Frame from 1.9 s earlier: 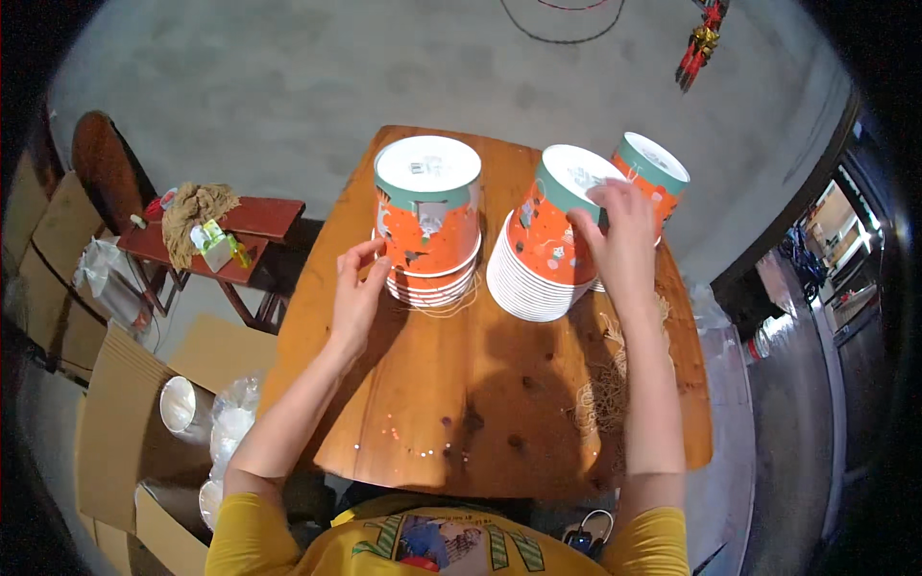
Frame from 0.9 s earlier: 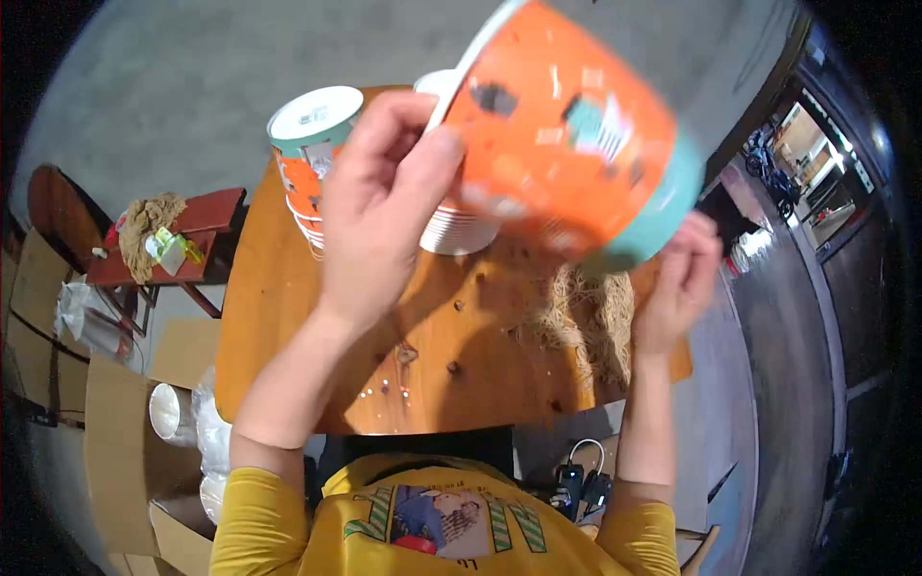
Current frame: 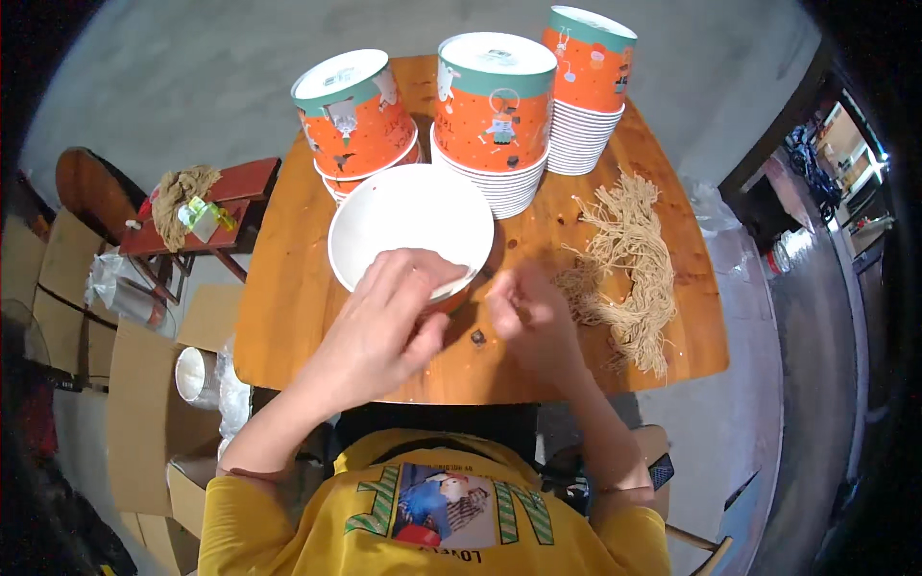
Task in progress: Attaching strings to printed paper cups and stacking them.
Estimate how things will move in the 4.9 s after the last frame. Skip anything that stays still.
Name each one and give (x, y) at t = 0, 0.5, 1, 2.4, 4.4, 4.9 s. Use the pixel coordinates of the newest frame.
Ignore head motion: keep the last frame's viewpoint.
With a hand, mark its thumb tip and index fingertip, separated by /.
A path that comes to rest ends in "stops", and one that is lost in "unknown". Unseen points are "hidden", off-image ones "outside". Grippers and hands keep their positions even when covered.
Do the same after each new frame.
orange printed paper cup with teal band: (412, 236) (415, 239) (415, 239) (414, 227) (436, 232) (435, 234)
piece of jute string: (542, 282) (528, 334) (508, 365) (459, 289) (504, 279) (496, 279)
left hand: (444, 322)/(457, 284) (450, 376)/(452, 347) (396, 402)/(390, 386) (452, 272)/(444, 275) (496, 280)/(497, 286) (480, 286)/(489, 269)
right hand: (490, 303)/(492, 302) (460, 353)/(459, 336) (410, 395)/(406, 383) (462, 297)/(474, 296) (489, 299)/(504, 291) (509, 290)/(517, 277)

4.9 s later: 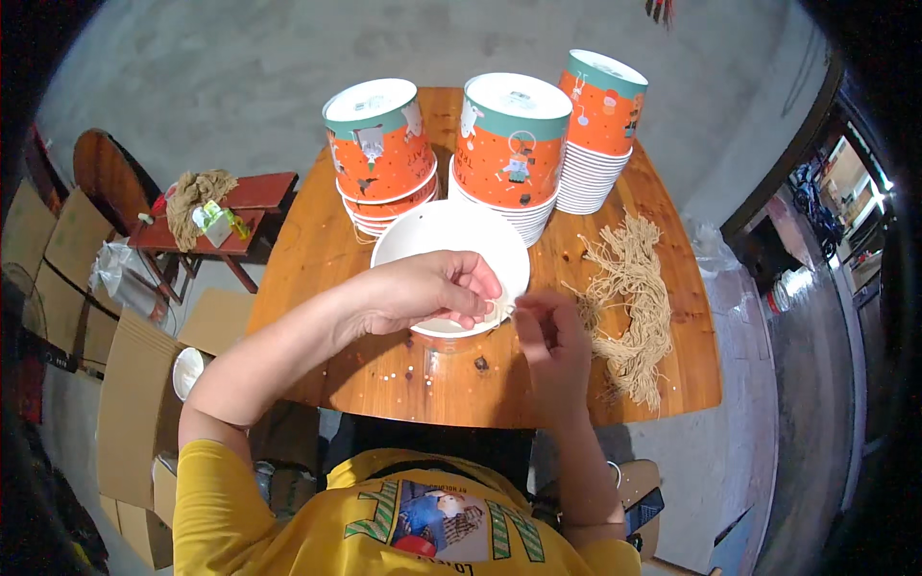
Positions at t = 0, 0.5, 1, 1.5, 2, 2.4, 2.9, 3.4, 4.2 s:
piece of jute string: (503, 308) (506, 314) (520, 305) (526, 303) (523, 314) (521, 310) (515, 318) (523, 306) (524, 309)
left hand: (488, 313)/(496, 299) (496, 315)/(503, 309) (511, 320)/(506, 321) (513, 312)/(510, 311) (513, 312)/(513, 310) (515, 314)/(514, 310) (519, 310)/(520, 298) (518, 306)/(517, 292) (505, 310)/(505, 305)
right hand: (513, 318)/(521, 308) (515, 304)/(515, 296) (522, 286)/(526, 282) (534, 300)/(543, 290) (524, 328)/(533, 320) (528, 325)/(533, 324) (518, 332)/(520, 325) (528, 317)/(537, 306) (522, 319)/(535, 314)

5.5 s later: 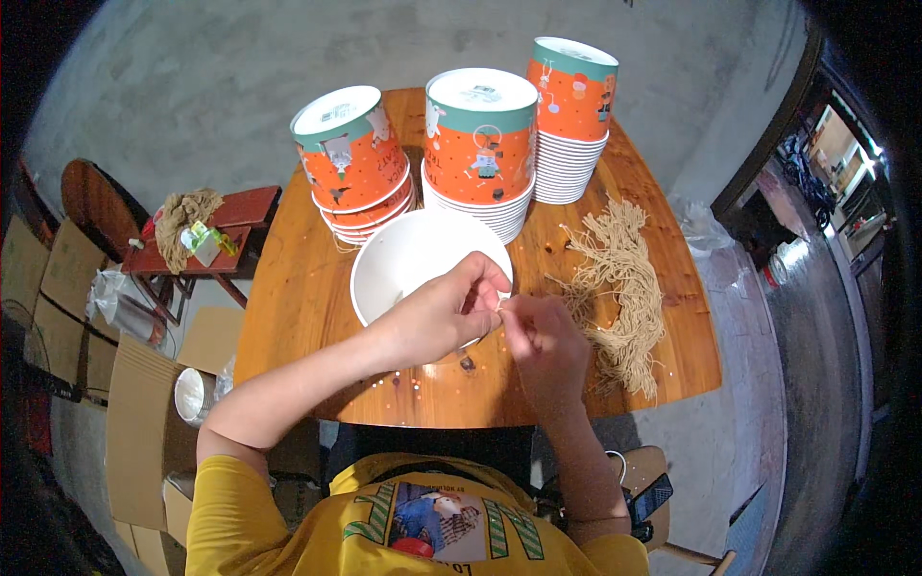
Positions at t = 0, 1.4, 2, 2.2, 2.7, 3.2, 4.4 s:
orange printed paper cup with teal band: (431, 271) (433, 268) (435, 270) (436, 268) (431, 276) (438, 284) (448, 283)
piece of jute string: (503, 300) (504, 305) (503, 306) (502, 316) (504, 331) (434, 299) (431, 293)
left hand: (501, 315)/(499, 290) (490, 303)/(477, 304) (493, 311)/(478, 311) (485, 307)/(477, 301) (452, 359)/(443, 340) (410, 339)/(404, 327) (407, 354)/(412, 344)
right hand: (505, 316)/(512, 305) (516, 313)/(522, 306) (504, 320)/(515, 303) (513, 324)/(519, 313) (540, 330)/(545, 318) (447, 296)/(451, 293) (452, 263)/(462, 262)

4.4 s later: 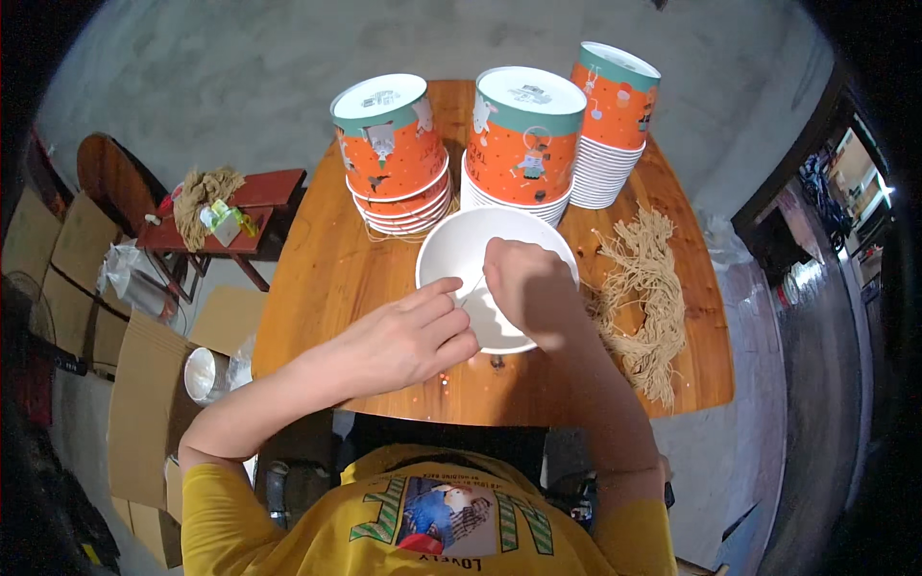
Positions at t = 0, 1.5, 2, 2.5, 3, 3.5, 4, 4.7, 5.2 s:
orange printed paper cup with teal band: (493, 281) (455, 270) (468, 265) (462, 269) (459, 269) (459, 269) (458, 269) (450, 277) (452, 274)
piece of jute string: (473, 289) (531, 250) (517, 271) (542, 272) (541, 275) (542, 275) (541, 270) (531, 273) (528, 276)
left hand: (446, 349)/(452, 340) (517, 368)/(518, 370) (510, 340)/(520, 321) (501, 307)/(490, 299) (500, 312)/(500, 294) (496, 307)/(498, 291) (503, 302)/(506, 289) (500, 272)/(491, 272) (518, 274)/(518, 273)
right hand: (494, 261)/(503, 260) (584, 244)/(570, 234) (541, 311)/(537, 282) (538, 321)/(543, 322) (529, 318)/(537, 310) (524, 311)/(529, 303) (525, 307)/(530, 302) (549, 291)/(545, 285) (541, 289)/(540, 280)

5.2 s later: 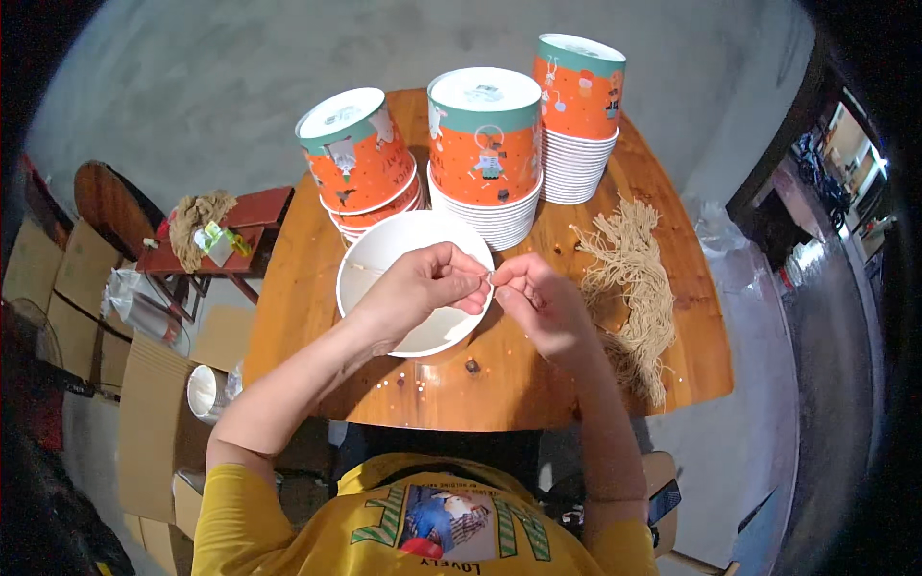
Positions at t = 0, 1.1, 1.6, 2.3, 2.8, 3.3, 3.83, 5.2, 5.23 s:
orange printed paper cup with teal band: (413, 281) (418, 278) (425, 278) (430, 278) stops
piece of jute string: (490, 278) (499, 280) (490, 288) (490, 299) (493, 297) stops
left hand: (478, 276)/(480, 275) (497, 288)/(497, 294) (491, 302)/(489, 279) (480, 310)/(484, 295) (485, 300)/(480, 294) (491, 302)/(490, 283) (491, 304)/(494, 269) (494, 303)/(493, 278) (494, 304)/(493, 278)
right hand: (504, 290)/(502, 280) (504, 302)/(513, 297) (509, 297)/(515, 288) (504, 305)/(516, 298) (500, 311)/(514, 304) (506, 309)/(516, 303) stops

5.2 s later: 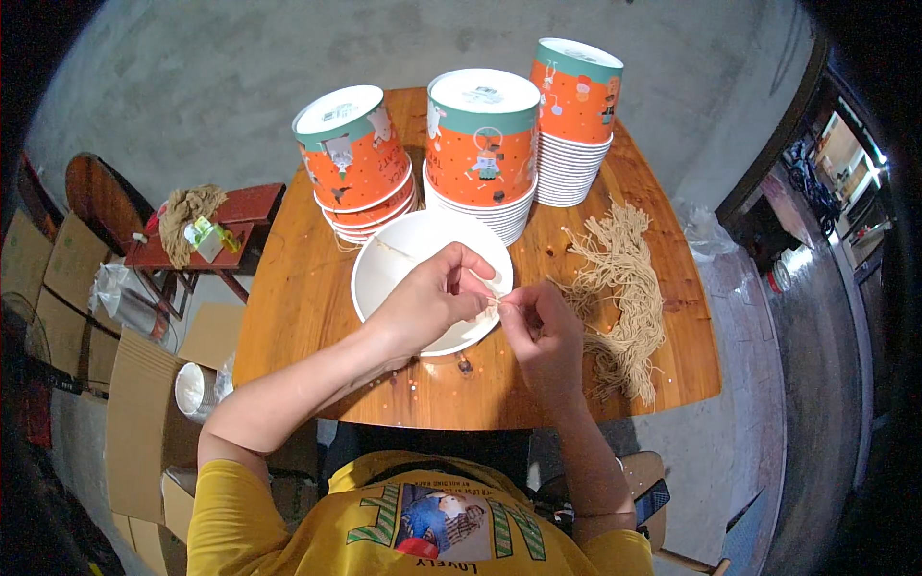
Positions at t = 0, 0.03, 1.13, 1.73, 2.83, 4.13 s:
piece of jute string: (491, 295) (491, 295) (498, 291) (501, 301) (504, 290) (501, 321)
left hand: (488, 304)/(488, 279) (489, 304)/(487, 278) (497, 307)/(497, 282) (491, 312)/(493, 300) (494, 300)/(486, 298) (435, 358)/(420, 343)
right hand: (504, 309)/(512, 305) (504, 309)/(512, 305) (515, 306)/(517, 307) (510, 309)/(515, 301) (513, 310)/(521, 302) (522, 319)/(524, 310)

